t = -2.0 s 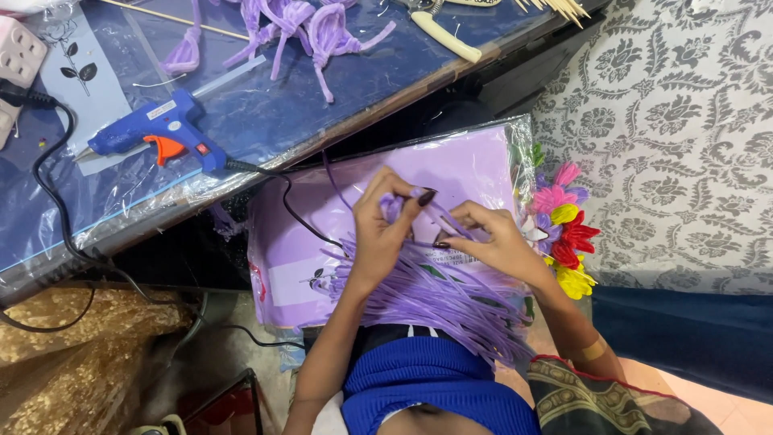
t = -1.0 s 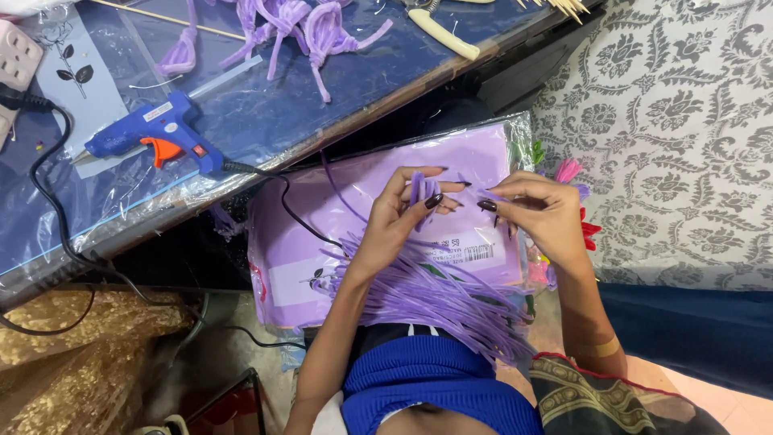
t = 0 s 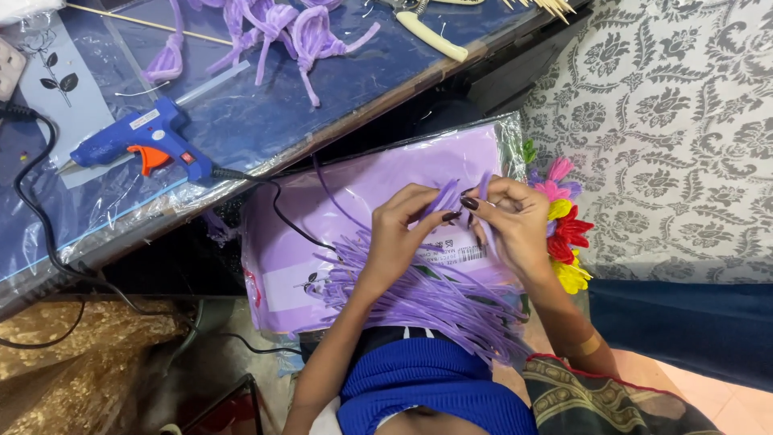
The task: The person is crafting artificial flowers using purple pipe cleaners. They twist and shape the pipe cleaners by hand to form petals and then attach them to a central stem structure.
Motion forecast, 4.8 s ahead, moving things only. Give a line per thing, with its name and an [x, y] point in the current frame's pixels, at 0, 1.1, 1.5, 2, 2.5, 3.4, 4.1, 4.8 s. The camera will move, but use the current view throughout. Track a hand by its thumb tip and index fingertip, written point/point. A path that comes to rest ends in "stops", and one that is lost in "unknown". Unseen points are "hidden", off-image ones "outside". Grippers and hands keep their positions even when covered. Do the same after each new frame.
purple pipe cleaner petal bundle: [459, 199] [471, 224] [475, 227] [488, 241] [500, 230] [482, 285] [498, 252] [507, 219]
left hand: [449, 214]/[447, 194] [455, 233]/[462, 215] [469, 229]/[461, 242] [486, 251]/[474, 258] [493, 238]/[487, 242] [475, 276]/[479, 274] [482, 255]/[477, 260] [501, 216]/[492, 219]
right hand: [470, 203]/[472, 198] [589, 143]/[577, 141] [555, 155]/[546, 155] [561, 151]/[550, 148] [665, 222]/[656, 224] [474, 296]/[459, 320] [511, 251]/[517, 256] [527, 225]/[524, 217]

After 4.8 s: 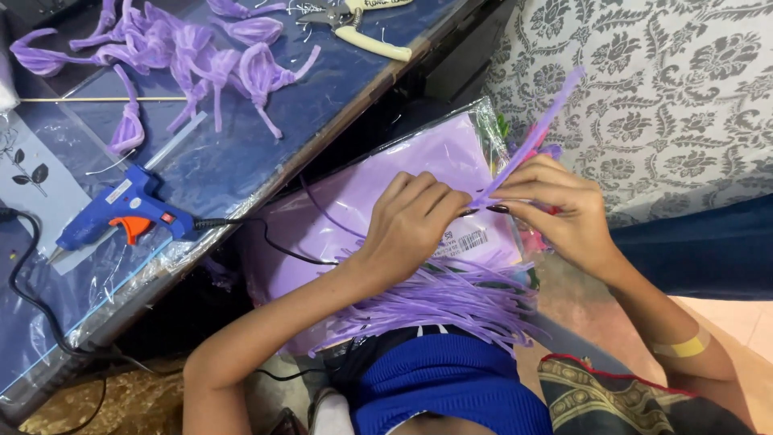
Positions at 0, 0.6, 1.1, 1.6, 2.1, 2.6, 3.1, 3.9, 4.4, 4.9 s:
purple pipe cleaner petal bundle: [477, 203] [493, 220] [521, 261] [513, 243] [500, 273] [503, 258] [462, 231] [473, 238] [489, 237] [492, 259]
left hand: [469, 202]/[463, 206] [485, 220]/[493, 230] [509, 270]/[521, 261] [496, 254]/[510, 223] [500, 276]/[503, 270] [496, 268]/[495, 260] [450, 244]/[455, 243] [485, 248]/[483, 269] [497, 248]/[496, 260] [496, 303]/[498, 283]
right hand: [497, 204]/[493, 197] [501, 212]/[500, 200] [533, 246]/[529, 269] [572, 236]/[540, 231] [527, 270]/[511, 298] [521, 244]/[518, 270] [629, 238]/[645, 212] [480, 255]/[485, 237] [484, 268]/[479, 262] [495, 306]/[474, 307]

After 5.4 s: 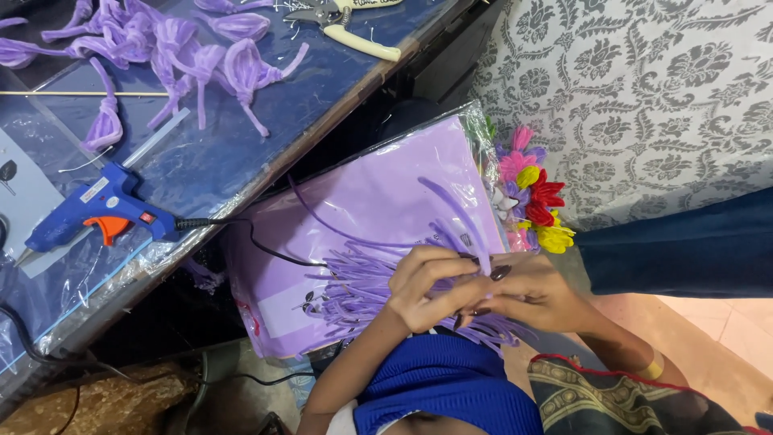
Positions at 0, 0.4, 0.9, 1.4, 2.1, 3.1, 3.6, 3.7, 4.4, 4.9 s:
purple pipe cleaner petal bundle: [481, 256] [452, 240] [444, 224] [456, 225] [443, 213] [449, 211] [450, 221] [451, 222] [444, 228] [444, 229]
left hand: [479, 310]/[483, 285] [448, 223]/[456, 225] [444, 221]/[441, 197] [461, 223]/[461, 205] [443, 209]/[439, 207] [444, 207]/[441, 205] [448, 213]/[444, 209] [450, 217]/[445, 209] [441, 224]/[434, 213] [446, 227]/[438, 220]
right hand: [470, 306]/[468, 300] [475, 357]/[463, 358] [481, 264]/[484, 255] [461, 257]/[458, 255] [461, 233]/[465, 225] [480, 233]/[480, 235] [473, 264]/[474, 248] [464, 269]/[462, 249] [451, 258]/[436, 257] [449, 247]/[437, 239]

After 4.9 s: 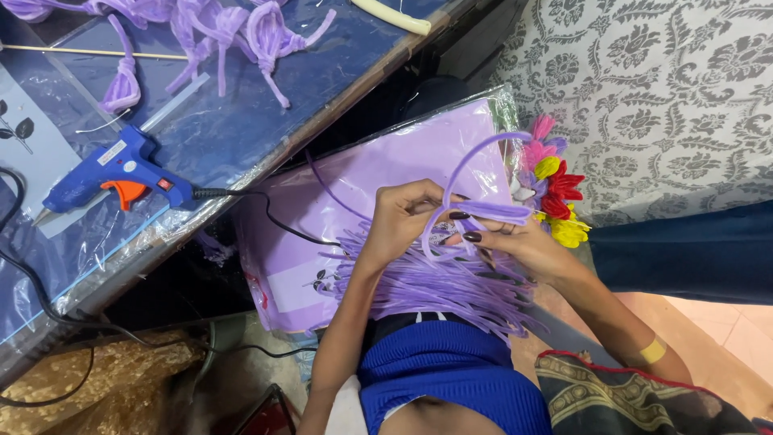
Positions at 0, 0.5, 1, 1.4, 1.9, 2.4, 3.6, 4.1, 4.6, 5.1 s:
purple pipe cleaner petal bundle: [464, 215] [454, 203] [465, 201] [461, 205] [461, 208] [458, 210] [451, 217] [459, 215] stops
left hand: [467, 213]/[458, 206] [450, 193]/[447, 194] [461, 195]/[458, 189] [456, 194]/[458, 185] [451, 198]/[455, 190] [463, 213]/[456, 189] [457, 201]/[455, 185] [465, 200]/[464, 184] [465, 205]/[464, 199] [466, 206]/[462, 201]
right hand: [467, 234]/[454, 226] [463, 228]/[468, 235] [514, 192]/[500, 185] [499, 199]/[493, 193] [480, 218]/[480, 219] [472, 223]/[475, 226] [470, 232]/[457, 241] [466, 237]/[462, 236] [458, 235]/[462, 252] [450, 234]/[432, 252]

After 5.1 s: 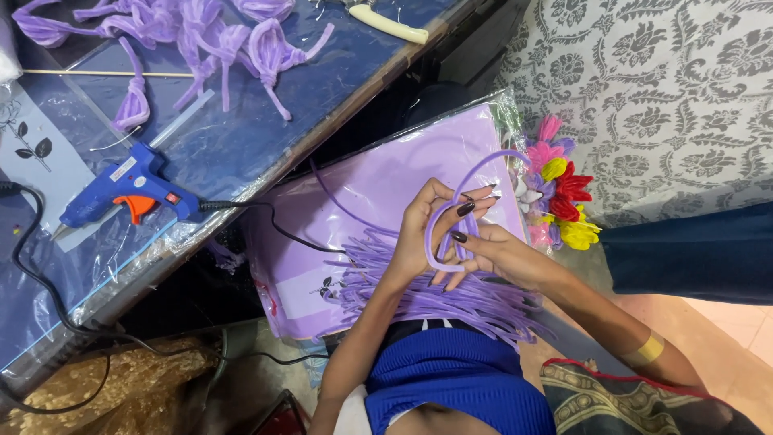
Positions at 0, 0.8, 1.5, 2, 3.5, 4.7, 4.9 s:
right hand: [452, 237]/[435, 255] [460, 234]/[453, 243] [465, 232]/[466, 253] [472, 225]/[484, 246] [465, 241]/[490, 259] [454, 240]/[456, 251] [453, 239]/[451, 250]

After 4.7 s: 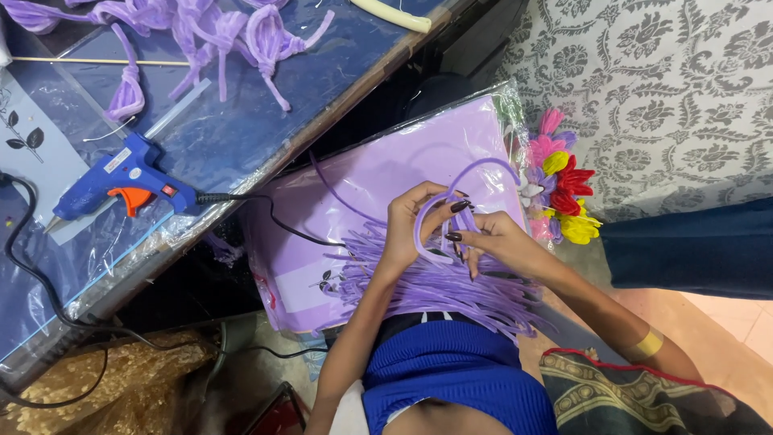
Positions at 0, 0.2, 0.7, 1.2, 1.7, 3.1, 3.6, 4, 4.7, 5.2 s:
purple pipe cleaner petal bundle: [459, 217] [460, 218] [458, 219] [462, 241] [462, 246] [464, 244] [478, 223] [433, 195] [431, 196] [444, 203]
left hand: [463, 202]/[459, 196] [463, 205]/[459, 199] [457, 212]/[451, 196] [443, 233]/[447, 190] [440, 229]/[463, 216] [462, 238]/[462, 218] [472, 214]/[482, 192] [419, 187]/[434, 168] [433, 187]/[432, 162] [444, 193]/[447, 169]
right hand: [456, 236]/[457, 247] [454, 235]/[453, 246] [457, 230]/[459, 249] [467, 261]/[465, 281] [470, 264]/[470, 282] [463, 258]/[452, 281] [465, 238]/[462, 248] [457, 235]/[446, 244] [451, 251]/[442, 254] [449, 231]/[448, 244]

